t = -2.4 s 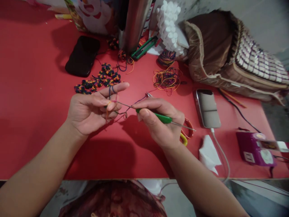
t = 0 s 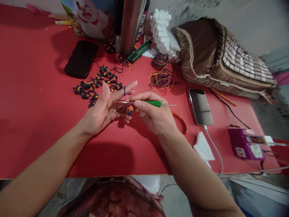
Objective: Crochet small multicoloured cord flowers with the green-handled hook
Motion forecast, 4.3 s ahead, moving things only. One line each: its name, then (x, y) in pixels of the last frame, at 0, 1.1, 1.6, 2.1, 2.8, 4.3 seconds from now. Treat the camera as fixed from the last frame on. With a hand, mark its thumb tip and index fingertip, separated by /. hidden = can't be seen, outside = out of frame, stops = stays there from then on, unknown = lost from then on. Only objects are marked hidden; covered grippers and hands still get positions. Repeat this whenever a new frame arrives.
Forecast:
green-handled crochet hook: (151, 104) (148, 109) (148, 107) (149, 109) (147, 109) (145, 106)
small unfinished multicoloured cord flower: (129, 110) (124, 113) (124, 106) (124, 105) (125, 105) (120, 100)
left hand: (115, 76)/(140, 85) (128, 94)/(125, 97) (126, 102)/(128, 89) (132, 103)/(128, 84) (133, 102)/(126, 80) (127, 98)/(122, 80)
right hand: (131, 103)/(131, 100) (123, 110)/(126, 104) (128, 103)/(129, 97) (129, 102)/(127, 98) (128, 103)/(127, 97) (130, 101)/(128, 95)

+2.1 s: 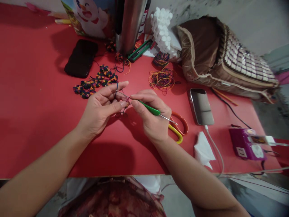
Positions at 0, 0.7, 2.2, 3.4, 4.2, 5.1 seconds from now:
green-handled crochet hook: (150, 109) (148, 109) (146, 106) stops
small unfinished multicoloured cord flower: (125, 105) (126, 104) (121, 100) stops
left hand: (133, 103)/(128, 84) (134, 102)/(127, 79) (128, 98)/(123, 80) (127, 100)/(122, 79) (125, 99)/(122, 79) (126, 102)/(124, 81)

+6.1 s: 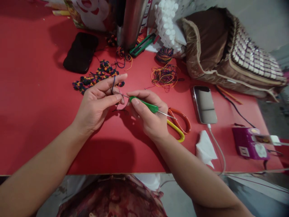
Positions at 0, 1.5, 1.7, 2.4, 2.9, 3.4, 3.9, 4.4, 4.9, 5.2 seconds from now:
green-handled crochet hook: (146, 104) (144, 110) (146, 108) (150, 107) (150, 108) (149, 102) (149, 99) (138, 102) (147, 98) (144, 100)
small unfinished multicoloured cord flower: (121, 98) (123, 99) (119, 98) (111, 97) (108, 97) (122, 100) (124, 100) (124, 105) (125, 100) (125, 102)
left hand: (128, 96)/(126, 76) (135, 95)/(125, 74) (129, 94)/(121, 71) (121, 93)/(120, 70) (113, 94)/(119, 76) (131, 99)/(126, 79) (131, 102)/(128, 84) (131, 109)/(125, 83) (129, 104)/(123, 76) (131, 105)/(124, 76)
right hand: (129, 99)/(126, 94) (130, 105)/(125, 98) (133, 103)/(128, 96) (137, 100)/(130, 94) (135, 102)/(131, 97) (138, 93)/(134, 91) (138, 90)/(135, 91) (121, 97)/(121, 93) (129, 92)/(130, 91) (125, 97)/(128, 93)

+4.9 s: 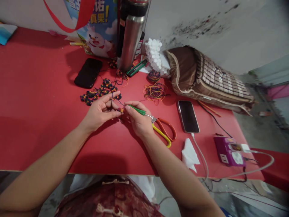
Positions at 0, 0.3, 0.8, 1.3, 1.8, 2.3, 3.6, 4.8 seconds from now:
small unfinished multicoloured cord flower: (121, 111) (121, 112) (121, 112) (126, 111) (125, 111) (128, 109) (125, 114) (126, 111)
left hand: (124, 114)/(120, 92) (125, 115)/(121, 92) (122, 110)/(120, 95) (129, 116)/(125, 97) (124, 114)/(125, 96) (125, 118)/(127, 97) (122, 114)/(126, 98) (117, 101)/(119, 97)
right hand: (124, 106)/(125, 104) (121, 109)/(124, 105) (122, 109)/(126, 107) (127, 106)/(131, 105) (126, 106)/(130, 105) (129, 106)/(134, 103) (124, 110)/(128, 107) (125, 108)/(129, 106)

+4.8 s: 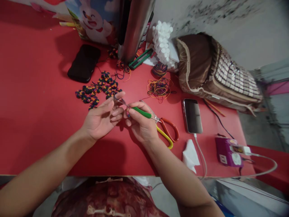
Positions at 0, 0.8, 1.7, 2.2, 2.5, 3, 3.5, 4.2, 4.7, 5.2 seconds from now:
green-handled crochet hook: (142, 112) (141, 113) (142, 113) (143, 117) (135, 122) (142, 113) (147, 113) (150, 113) (150, 114) (148, 118)
left hand: (119, 103)/(121, 97) (127, 111)/(123, 93) (126, 109)/(121, 91) (126, 109)/(123, 91) (130, 114)/(126, 94) (126, 115)/(127, 96) (127, 119)/(133, 100) (126, 117)/(131, 98) (126, 115)/(130, 98) (124, 110)/(125, 95)
right hand: (128, 110)/(132, 106) (132, 106)/(129, 105) (129, 105)/(128, 104) (129, 108)/(125, 105) (125, 114)/(118, 108) (138, 103)/(130, 108) (151, 96)/(135, 115) (152, 94)/(136, 114) (150, 95)/(136, 114) (146, 101)/(132, 113)

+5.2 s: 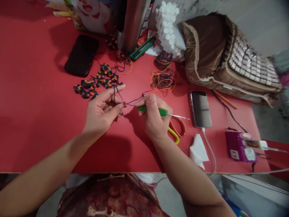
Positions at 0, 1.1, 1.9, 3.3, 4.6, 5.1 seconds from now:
green-handled crochet hook: (153, 110) (154, 105) (154, 109) (146, 118) (132, 126) (136, 122)
small unfinished multicoloured cord flower: (124, 106) (128, 109) (125, 108) (124, 106) (120, 100) (119, 100)
left hand: (125, 104)/(126, 87) (130, 108)/(130, 89) (128, 108)/(130, 89) (126, 104)/(123, 87) (122, 97)/(123, 80) (126, 95)/(122, 75)
right hand: (150, 91)/(134, 106) (155, 80)/(141, 102) (161, 90)/(136, 106) (136, 107)/(125, 110) (118, 113)/(114, 103) (121, 114)/(119, 108)

